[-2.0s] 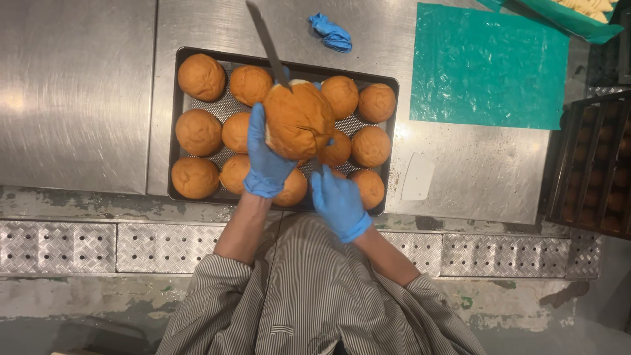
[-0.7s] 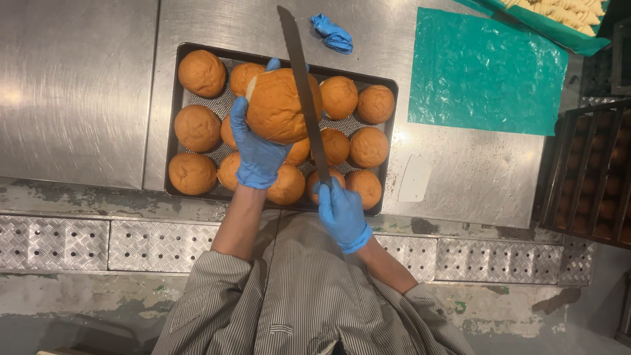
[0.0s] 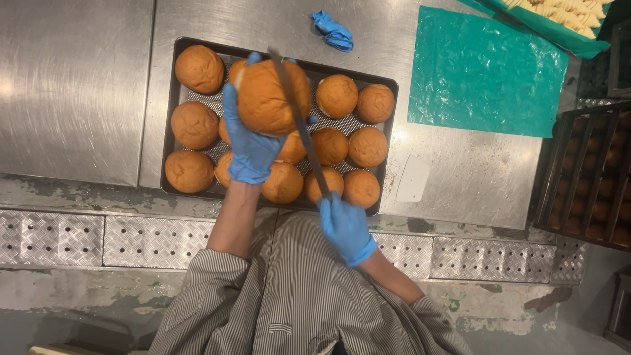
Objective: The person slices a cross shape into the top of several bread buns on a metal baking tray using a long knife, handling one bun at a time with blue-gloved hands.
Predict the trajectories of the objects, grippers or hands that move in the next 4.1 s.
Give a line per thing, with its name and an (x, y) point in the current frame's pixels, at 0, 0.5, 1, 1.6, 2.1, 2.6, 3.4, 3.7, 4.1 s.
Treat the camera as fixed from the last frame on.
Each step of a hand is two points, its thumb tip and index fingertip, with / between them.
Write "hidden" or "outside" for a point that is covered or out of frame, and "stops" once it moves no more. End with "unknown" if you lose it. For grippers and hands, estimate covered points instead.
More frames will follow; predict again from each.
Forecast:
long bread knife: (305, 136) (301, 133) (307, 144) (305, 147) (373, 152) (376, 155) (328, 136) (332, 112) (314, 120)
round golden bun: (273, 97) (295, 95) (323, 96) (356, 33) (290, 46) (333, 74) stops
round golden bun: (240, 75) (240, 75) (240, 75) (240, 75) (240, 75) (247, 48) (309, 40) (335, 54) (347, 73)
left hand: (226, 90)/(257, 61) (233, 89)/(263, 63) (244, 88)/(281, 66) (245, 72)/(273, 65) (262, 78)/(244, 64) (228, 54)/(210, 51) (259, 76)/(296, 83) (267, 84)/(310, 97) (264, 97)/(308, 101)
right hand: (325, 200)/(324, 199) (326, 202)/(325, 194) (325, 202)/(328, 190) (328, 199)/(334, 197) (372, 201)/(369, 208) (370, 200)/(365, 204) (317, 188)/(317, 189) (312, 185)/(308, 185) (308, 192)/(311, 191)

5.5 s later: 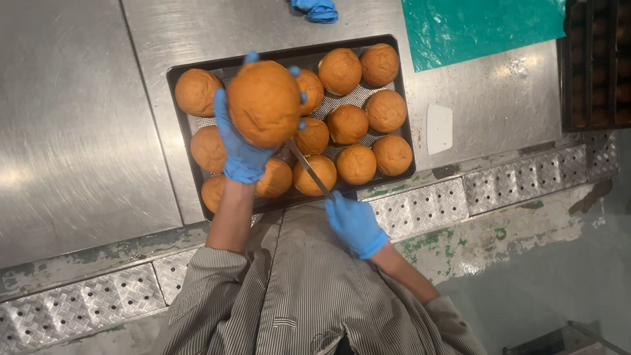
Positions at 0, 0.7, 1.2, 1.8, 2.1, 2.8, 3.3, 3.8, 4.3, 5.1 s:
long bread knife: (297, 153) (332, 127) (308, 97) (298, 94) (291, 134) (295, 157) (306, 93) (296, 108) (288, 90) (280, 141)
round golden bun: (263, 103) (276, 102) (294, 111) (294, 108) (262, 89) (209, 79) (268, 95) (270, 96) (282, 92) (227, 74)
left hand: (216, 88)/(256, 56) (236, 99)/(273, 82) (252, 105)/(293, 88) (256, 107)/(290, 87) (212, 91)/(259, 67) (161, 83)/(202, 46) (227, 90)/(252, 61) (224, 92)/(254, 60) (231, 92)/(255, 58) (191, 83)/(209, 49)
right hand: (328, 203)/(333, 196) (344, 197)/(349, 185) (324, 180)/(327, 181) (327, 184)/(326, 174) (323, 199)/(329, 195) (342, 215)/(347, 208) (322, 187)/(319, 180) (318, 197)/(319, 187) (311, 176)/(318, 161) (311, 196)/(317, 188)

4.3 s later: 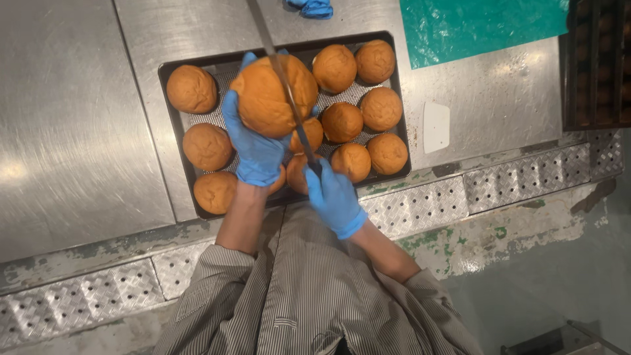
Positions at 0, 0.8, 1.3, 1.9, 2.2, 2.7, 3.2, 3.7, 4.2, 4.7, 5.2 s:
long bread knife: (286, 89) (278, 139) (334, 137) (335, 127) (340, 116) (344, 116) (349, 111) (337, 111) (304, 83) (295, 107) (290, 115)
round golden bun: (275, 95) hidden (238, 81) (239, 61) stops
round golden bun: (191, 89) (191, 89) (191, 89) (188, 80) (188, 71) (188, 72) (197, 80) (179, 36) (215, 4) hidden hidden
left hand: (228, 91)/(252, 56) (187, 82)/(206, 47) (228, 65)/(229, 64) (205, 68)/(182, 64) (203, 62)/(179, 60) (198, 55)/(169, 72) (224, 86)/(207, 74) (182, 59)/(226, 49) (244, 69)/(286, 49) (223, 63)/(264, 48) (225, 68)/(266, 48)
right hand: (309, 175)/(317, 161) (309, 195)/(316, 187) (356, 201)/(357, 200) (355, 190)/(355, 191) (355, 182)/(355, 185) (355, 181)/(354, 185) (358, 179)/(355, 182) (349, 180)/(347, 183) (324, 165)/(323, 161) (323, 185)/(326, 177) (317, 184)/(322, 175)

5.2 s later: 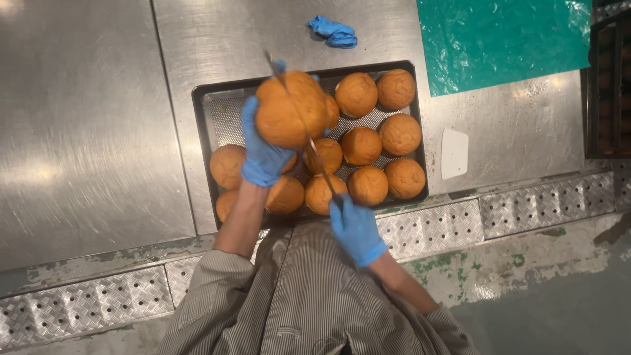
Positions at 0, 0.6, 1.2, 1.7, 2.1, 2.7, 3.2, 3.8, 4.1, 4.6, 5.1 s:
long bread knife: (309, 138) (304, 162) (320, 93) (318, 96) (317, 100) (304, 91) (310, 169) (316, 95) (314, 105) (315, 93) (295, 94)
round golden bun: (291, 109) (243, 88) (300, 111) (309, 119) (311, 122) (315, 120) (249, 95) (308, 116) (304, 118) (309, 115) (303, 115)
left hand: (252, 97)/(289, 78) (195, 86)/(225, 50) (258, 103)/(290, 83) (269, 106)/(304, 84) (276, 111)/(306, 95) (277, 112)/(311, 97) (204, 97)/(236, 72) (261, 103)/(299, 87) (258, 105)/(291, 82) (264, 110)/(292, 84) (259, 114)/(287, 93)
right hand: (332, 205)/(337, 196) (344, 220)/(350, 212) (336, 189)/(333, 184) (333, 187)/(333, 182) (334, 198)/(335, 191) (326, 183)/(336, 170) (353, 229)/(355, 222) (329, 193)/(327, 188) (327, 194)/(327, 190) (330, 180)/(337, 172) (320, 182)/(319, 169)

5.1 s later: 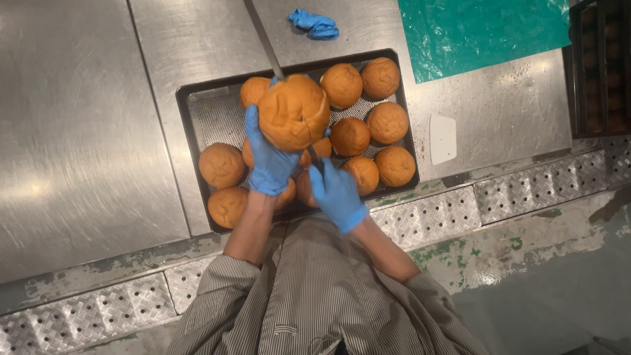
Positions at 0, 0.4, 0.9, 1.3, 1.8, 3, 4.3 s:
long bread knife: (286, 91) (284, 150) (365, 142) (407, 124) (410, 113) (325, 143) (338, 133)
round golden bun: (293, 112) (232, 91) (209, 105) (196, 121) stops
round golden bun: (381, 78) (381, 78) (381, 78) (381, 78) (368, 76) (306, 96) (241, 142)
left hand: (250, 112)/(278, 90) (263, 109)/(202, 87) (184, 100)/(180, 98) (354, 95)/(350, 77) (360, 97)/(347, 72) (258, 108)/(290, 85) (190, 151)/(227, 111)
right hand: (315, 178)/(314, 166) (318, 199)/(327, 186) (390, 203)/(392, 197) (419, 186)/(415, 189) (424, 173)/(421, 175) (363, 209)/(367, 196) (371, 197)/(370, 190)

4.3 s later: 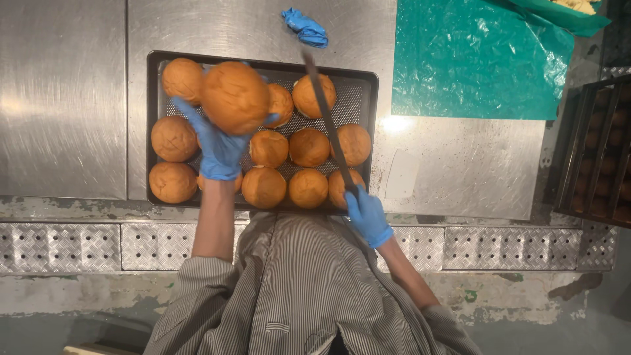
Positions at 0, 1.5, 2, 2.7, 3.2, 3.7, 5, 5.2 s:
long bread knife: (330, 128) (281, 111) (321, 137) (298, 120) (289, 104) (294, 98) (383, 137) (376, 132)
round golden bun: (235, 98) (281, 125) (237, 102) (272, 114) (274, 108) (297, 103) (334, 76) (334, 76)
round golden bun: (351, 144) (351, 144) (351, 144) (351, 144) (351, 144) (351, 144) (333, 130) (331, 132)
left hand: (176, 103)/(225, 74) (245, 110)/(276, 90) (186, 114)/(227, 88) (232, 107)/(259, 80) (236, 100)/(259, 78) (257, 95)/(285, 80) (337, 121)/(325, 111) (340, 123)/(324, 112)
right hand: (347, 198)/(348, 191) (315, 186)/(321, 176) (346, 208)/(346, 198) (325, 204)/(334, 191) (318, 191)/(324, 177) (319, 178)/(326, 169) (385, 198)/(386, 197) (380, 194)/(381, 192)

